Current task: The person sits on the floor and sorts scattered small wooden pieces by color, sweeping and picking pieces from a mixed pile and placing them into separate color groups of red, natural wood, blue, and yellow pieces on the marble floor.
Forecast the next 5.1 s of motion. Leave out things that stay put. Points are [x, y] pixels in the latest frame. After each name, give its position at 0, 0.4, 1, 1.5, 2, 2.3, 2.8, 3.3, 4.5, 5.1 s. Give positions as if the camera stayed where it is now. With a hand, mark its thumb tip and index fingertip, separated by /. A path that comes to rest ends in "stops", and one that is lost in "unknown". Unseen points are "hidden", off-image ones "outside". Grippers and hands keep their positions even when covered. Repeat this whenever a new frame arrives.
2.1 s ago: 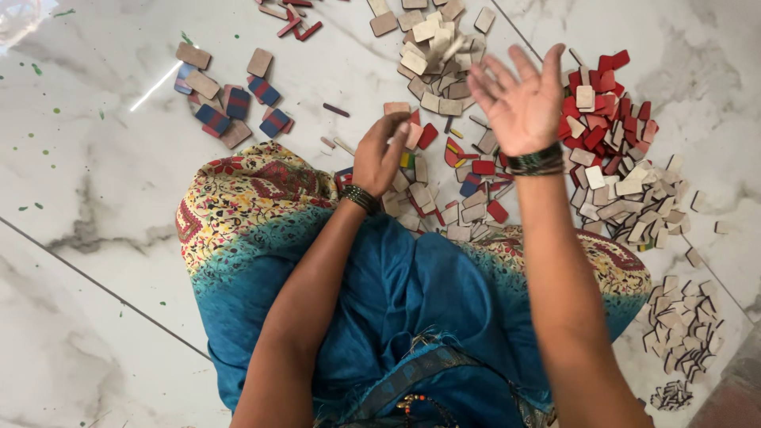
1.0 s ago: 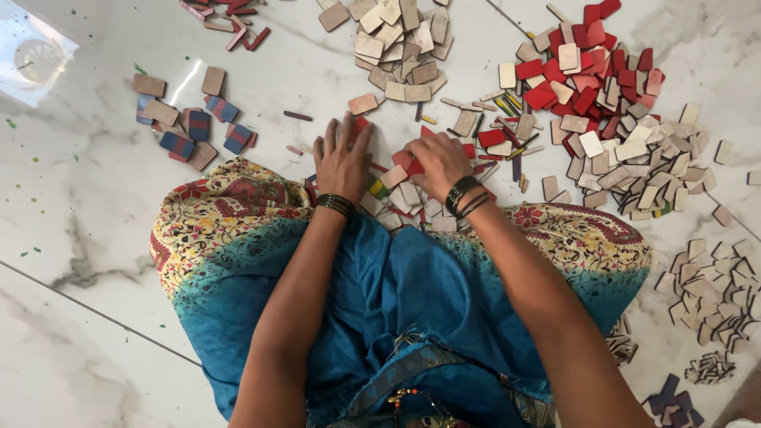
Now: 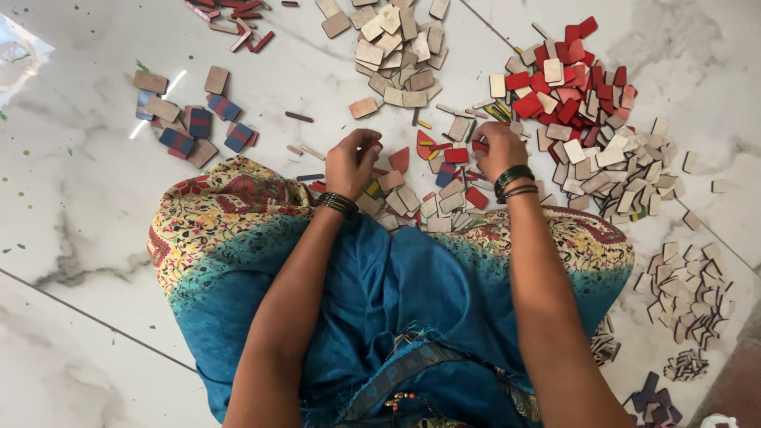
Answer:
red rectangular tile: [373, 145] [355, 153] [349, 161] [339, 147] hidden hidden hidden hidden hidden hidden
red rectangular tile: [457, 155] [457, 155] [437, 164] [620, 91] hidden hidden hidden hidden hidden hidden
left hand: [376, 148]/[376, 135] [363, 157]/[361, 140] [354, 169]/[353, 138] [348, 154]/[338, 131] [494, 67]/[486, 36] [491, 98]/[497, 92] [483, 157]/[484, 133] [425, 165]/[418, 139] [430, 172]/[420, 143] [429, 171]/[420, 143]
right hand: [476, 155]/[478, 140] [585, 105]/[596, 83] [433, 165]/[426, 146] [586, 78]/[614, 66] [623, 86]/[634, 83] [622, 88]/[629, 83] [605, 93]/[609, 88] [511, 103]/[506, 96] [496, 125]/[506, 101] [550, 85]/[566, 77]

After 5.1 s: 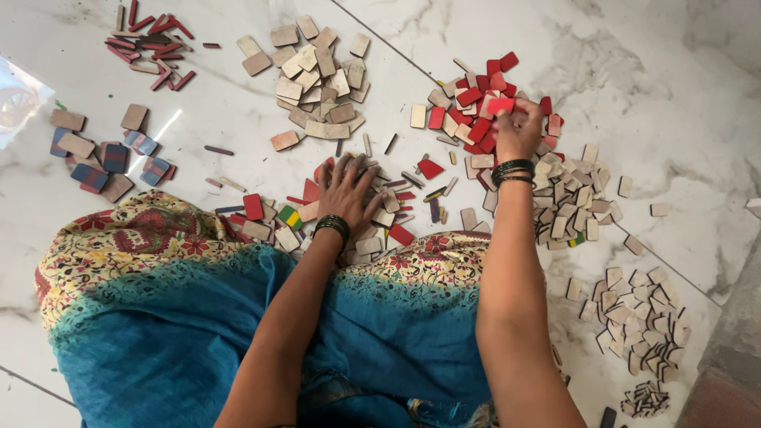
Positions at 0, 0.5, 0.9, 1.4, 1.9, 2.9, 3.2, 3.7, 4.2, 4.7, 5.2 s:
cream wooden tile: hidden hidden [448, 123] [448, 123] [443, 131] [431, 149] [409, 154] [417, 145] [420, 144] [368, 95] [368, 95]
red wedge tile: [429, 168] [429, 168] [429, 168] [422, 171] [403, 191] stops
right hand: [496, 110]/[510, 103] [462, 136]/[456, 132] [460, 145]/[455, 136] [432, 164]/[428, 155] [440, 146]/[416, 112] [426, 150]/[436, 133] [443, 127]/[446, 122] [424, 157]/[425, 149] [416, 157]/[433, 143] [425, 136]/[420, 111] [420, 126]/[432, 111]

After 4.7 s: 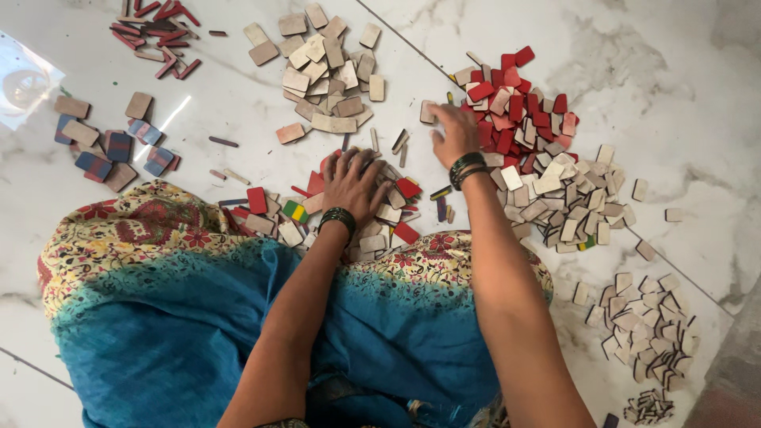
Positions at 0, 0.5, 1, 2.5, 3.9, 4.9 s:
cream wooden tile: [427, 112] [428, 111] [386, 78] stops
right hand: [433, 132]/[429, 106] [429, 121]/[441, 106] [454, 118]/[450, 112] [539, 90]/[548, 86] [464, 111]/[465, 89] [454, 108]/[454, 115]

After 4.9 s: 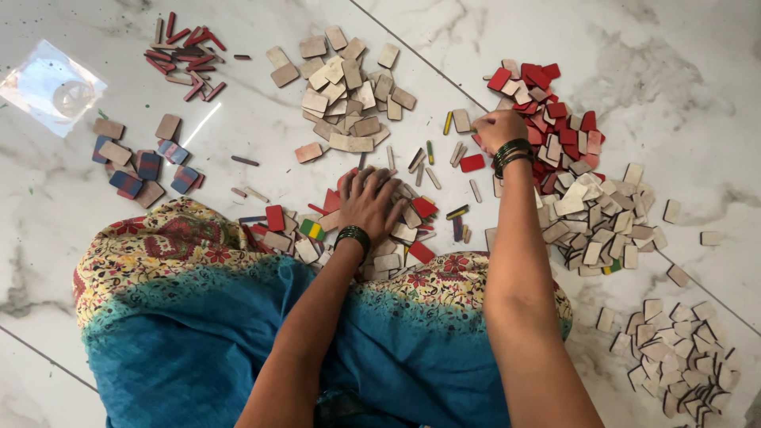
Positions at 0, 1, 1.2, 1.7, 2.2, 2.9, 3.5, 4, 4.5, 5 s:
plain wooden tile: [461, 120] [461, 120] [453, 128] [571, 146] [475, 191] hidden hidden hidden hidden hidden
red rectangular tile: [472, 163] [472, 163] [472, 163] [472, 163] [472, 163] [472, 162] [528, 131] hidden hidden hidden
right hand: [474, 122]/[474, 129] [480, 102]/[476, 100] [443, 137]/[462, 115] [577, 95]/[535, 89] [461, 152]/[460, 142] [473, 173]/[484, 154] [530, 133]/[532, 126] [517, 166]/[527, 172] [501, 180]/[523, 176] [536, 132]/[539, 129]

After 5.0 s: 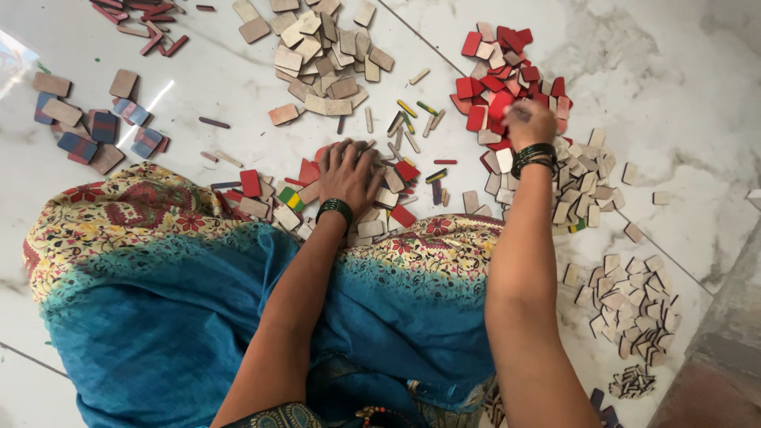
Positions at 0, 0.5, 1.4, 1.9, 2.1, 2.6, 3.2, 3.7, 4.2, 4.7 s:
red wedge tile: [407, 170] [407, 170] [407, 170] [410, 154] [488, 97] hidden hidden hidden hidden hidden
red rounded tile: [403, 215] [403, 215] [403, 215] [403, 215] [403, 215] [399, 210] [350, 175] [316, 153] [340, 136] hidden
left hand: [381, 172]/[372, 151] [381, 171]/[373, 150] [380, 172]/[372, 151] [381, 172]/[373, 150] [381, 170]/[372, 149] [351, 151]/[353, 130] [331, 174]/[315, 147] [341, 168]/[332, 160] [337, 163]/[338, 155] [332, 202]/[325, 185]
right hand: [505, 104]/[507, 101] [449, 172]/[454, 161] [442, 151]/[452, 139] [407, 162]/[414, 153] [491, 97]/[497, 92] [404, 216]/[414, 195] [383, 173]/[385, 156] [372, 154]/[367, 144] [384, 144]/[384, 137] [461, 114]/[477, 97]

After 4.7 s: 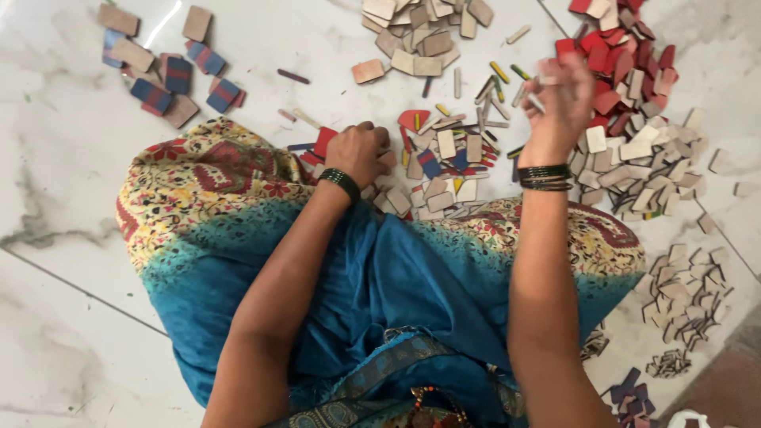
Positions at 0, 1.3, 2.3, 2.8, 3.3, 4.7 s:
green and yellow striped tile: [378, 166] [378, 166] [378, 166] [378, 166] [378, 166] [409, 117]
red half-round tile: [413, 119] [394, 108] [410, 114] [604, 46] hidden hidden
blue and red striped tile: [428, 163] [428, 163] [428, 163] [428, 163] [428, 163] [420, 131]
left hand: [389, 166]/[383, 147] [363, 108]/[356, 86] [412, 135]/[411, 79] [391, 118]/[394, 90] [378, 168]/[369, 146] [383, 132]/[389, 107]
right hand: [547, 80]/[565, 62] [408, 127]/[396, 91] [445, 86]/[398, 94] [682, 78]/[626, 64] [608, 115]/[642, 74] [410, 143]/[415, 121]

